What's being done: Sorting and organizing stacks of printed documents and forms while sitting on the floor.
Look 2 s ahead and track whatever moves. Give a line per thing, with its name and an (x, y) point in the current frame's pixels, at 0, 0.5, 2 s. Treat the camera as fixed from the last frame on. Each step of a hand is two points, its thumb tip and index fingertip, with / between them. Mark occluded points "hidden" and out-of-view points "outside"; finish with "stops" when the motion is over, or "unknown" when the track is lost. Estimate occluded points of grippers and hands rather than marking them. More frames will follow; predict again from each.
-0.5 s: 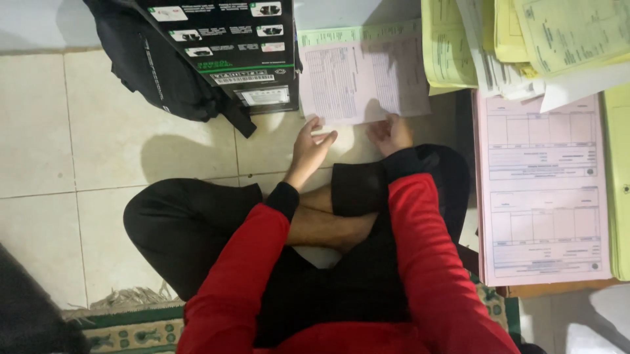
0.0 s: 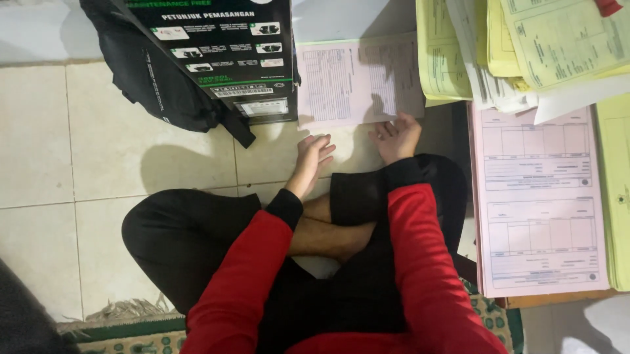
left hand: (329, 135)/(309, 135) (319, 122)/(322, 123) (340, 147)/(329, 119)
right hand: (398, 113)/(396, 115) (394, 112)/(393, 105) (343, 109)/(359, 89)

